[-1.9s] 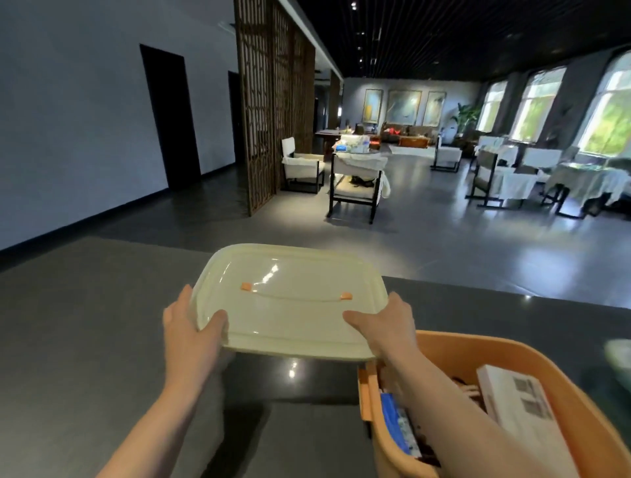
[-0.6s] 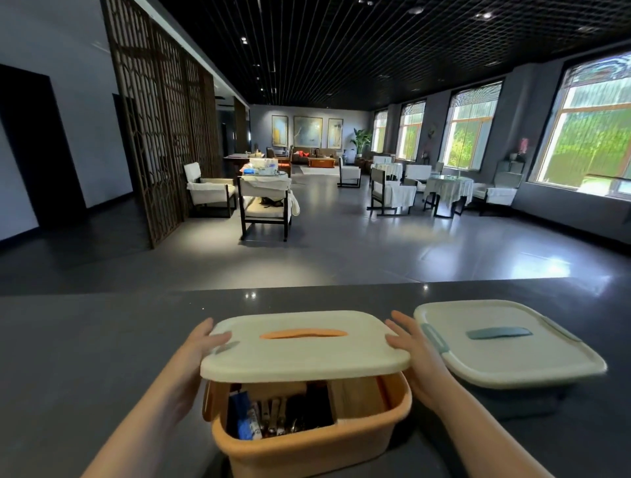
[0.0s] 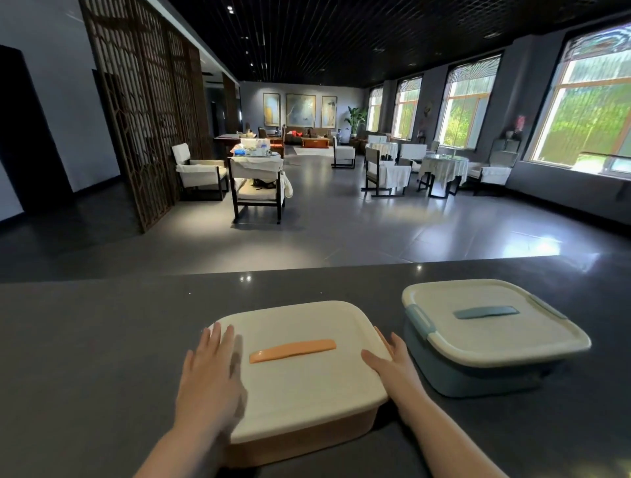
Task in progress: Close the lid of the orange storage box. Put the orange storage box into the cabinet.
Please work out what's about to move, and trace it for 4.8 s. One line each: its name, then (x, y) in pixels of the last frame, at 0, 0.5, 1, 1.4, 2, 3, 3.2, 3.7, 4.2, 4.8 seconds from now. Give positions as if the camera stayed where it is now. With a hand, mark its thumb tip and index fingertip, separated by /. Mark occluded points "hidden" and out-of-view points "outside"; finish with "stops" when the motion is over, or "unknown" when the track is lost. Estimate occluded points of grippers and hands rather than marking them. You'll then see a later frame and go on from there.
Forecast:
cream lid with orange handle: (296, 363) (292, 363) (289, 364) (297, 360) (297, 359) (295, 361) (296, 364) (327, 404) outside hidden
orange storage box: (301, 439) (301, 439) (301, 439) (301, 439) (301, 439) (294, 441) (286, 449) outside outside outside
left hand: (234, 354)/(226, 319) (327, 354)/(321, 325) (312, 340)/(311, 321) (213, 364)/(177, 356) (214, 367)/(212, 370) (228, 346)/(208, 343) (225, 337)/(224, 335) (265, 349)/(270, 335) (426, 454)/(426, 416) outside
right hand: (361, 352)/(389, 331) (363, 355)/(372, 346) (357, 348)/(364, 320) (290, 359)/(295, 330) (290, 360)/(297, 329) (367, 342)/(378, 341) (375, 359)/(389, 357) (428, 440)/(446, 432) outside unknown

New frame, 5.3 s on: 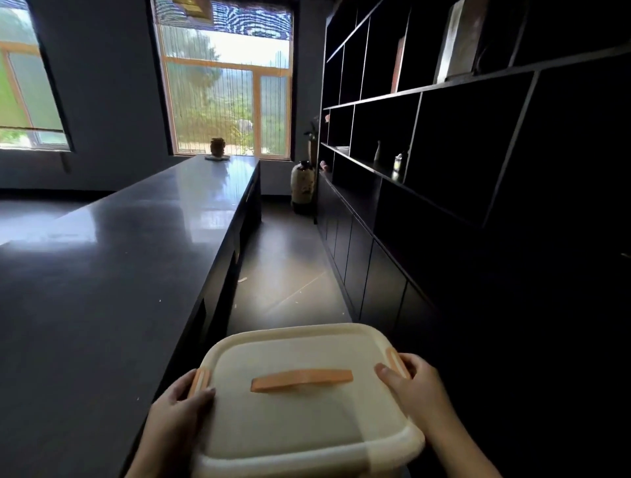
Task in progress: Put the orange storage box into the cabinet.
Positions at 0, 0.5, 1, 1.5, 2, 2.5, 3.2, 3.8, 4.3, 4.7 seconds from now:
cream lid with orange handle: (304, 392) (317, 293) (314, 241) (302, 213) (313, 197) (304, 189) (331, 177) (344, 180) stops
orange storage box: (314, 464) (315, 332) (315, 275) (298, 238) (311, 215) (318, 202) (326, 188) (332, 187) (339, 181) (342, 182)
left hand: (218, 395)/(208, 372) (267, 283)/(263, 272) (278, 236)/(273, 231) (273, 206)/(270, 204) (292, 195)/(290, 192) (287, 185)/(285, 183) (319, 175)/(320, 173) (339, 179)/(340, 178) (345, 178)/(349, 174) (350, 178)/(352, 178)
right hand: (375, 367)/(389, 359) (365, 288)/(370, 287) (349, 231)/(352, 231) (328, 208)/(332, 209) (333, 193)/(336, 192) (322, 186)/(324, 188) (347, 179)/(349, 181) (352, 185)/(359, 188) stops

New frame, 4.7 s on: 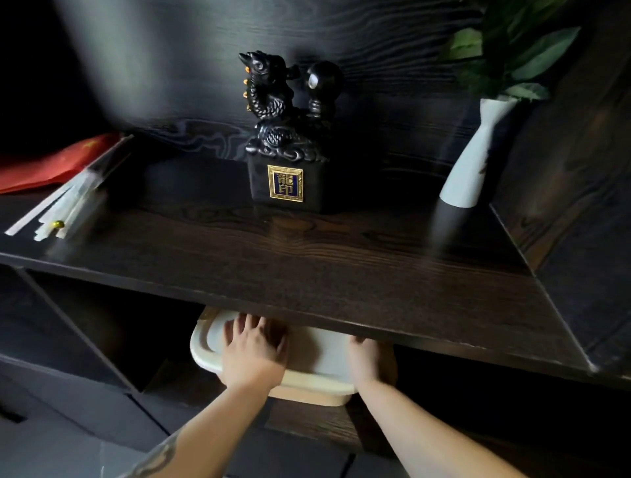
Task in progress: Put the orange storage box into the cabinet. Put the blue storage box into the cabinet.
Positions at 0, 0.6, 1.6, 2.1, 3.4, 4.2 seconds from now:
cream lid with orange handle: (296, 350) (294, 327) stops
orange storage box: (304, 395) (290, 356) stops
left hand: (285, 332)/(269, 317) (426, 421)/(419, 381) unknown
right hand: (357, 344)/(360, 342) (443, 450)/(452, 403) unknown

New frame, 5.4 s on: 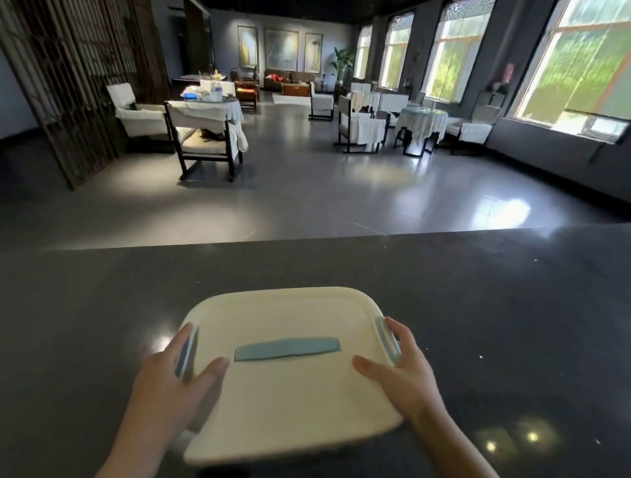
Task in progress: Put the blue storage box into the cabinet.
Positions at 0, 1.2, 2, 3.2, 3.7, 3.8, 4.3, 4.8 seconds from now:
blue storage box with cream lid: (289, 370) outside outside outside hidden hidden hidden hidden
left hand: (226, 363)/(193, 325) outside outside outside unknown

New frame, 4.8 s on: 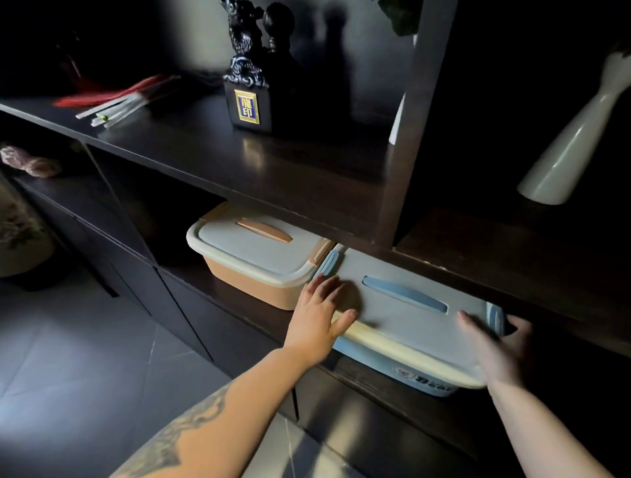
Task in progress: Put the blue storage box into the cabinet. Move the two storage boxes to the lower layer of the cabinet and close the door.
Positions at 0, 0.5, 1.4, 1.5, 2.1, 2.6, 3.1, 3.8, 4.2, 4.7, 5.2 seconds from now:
dark cabinet door: (380, 429) (380, 429) (362, 424) (365, 434) outside outside outside outside stops
dark cabinet door: (227, 330) (227, 330) (227, 330) (227, 330) (227, 330) (227, 330) (227, 330) (227, 330) (227, 330) (214, 349) (198, 362)
left hand: (356, 307)/(344, 280) (270, 400)/(280, 372) (279, 377)/(290, 370) (273, 374)/(285, 376) (243, 474)/outside outside outside (230, 406)/(250, 387) (248, 381)/(265, 349) (237, 378)/(220, 356) (174, 417)/(165, 381)
right hand: (456, 317)/(491, 319) (332, 403)/(335, 377) (279, 406)/(284, 356) (265, 437)/(275, 383) (237, 476)/(251, 472) outside outside (269, 437)/(286, 396) (271, 373)/(304, 351) (248, 388)/(251, 397) (168, 457)/(182, 459)

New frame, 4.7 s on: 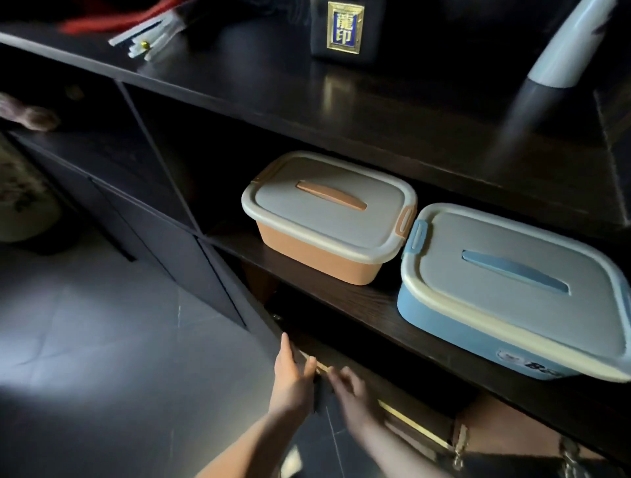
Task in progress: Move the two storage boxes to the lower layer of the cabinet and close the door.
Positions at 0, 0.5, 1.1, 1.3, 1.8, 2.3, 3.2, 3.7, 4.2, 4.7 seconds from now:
cream lid with orange handle: (329, 202) (329, 202) (329, 202) (329, 202) (329, 202) (329, 202) (325, 211) (291, 259) (207, 332) (235, 386)
orange storage box: (317, 253) (317, 253) (317, 253) (317, 253) (317, 253) (317, 253) (305, 257) (285, 304) (214, 373) (241, 422)
dark cabinet door: (261, 320) (246, 332) (211, 332) (206, 334) (211, 319) stops
left hand: (312, 359)/(287, 334) (254, 401)/(240, 364) (75, 423)/(92, 393) (44, 411)/(69, 379) (167, 331)/(170, 300) (283, 208)/(285, 186) (282, 188)/(276, 165) (232, 243)/(219, 207) (155, 344)/(125, 299) (191, 393)/(173, 364)
right hand: (327, 370)/(329, 377) (254, 441)/(266, 441) (62, 446)/(81, 421) (53, 416)/(73, 403) (211, 338)/(234, 319) (356, 236)/(377, 220) (364, 227)/(406, 227) (342, 279)/(383, 264) (258, 334)/(306, 301) (274, 389)/(310, 368)

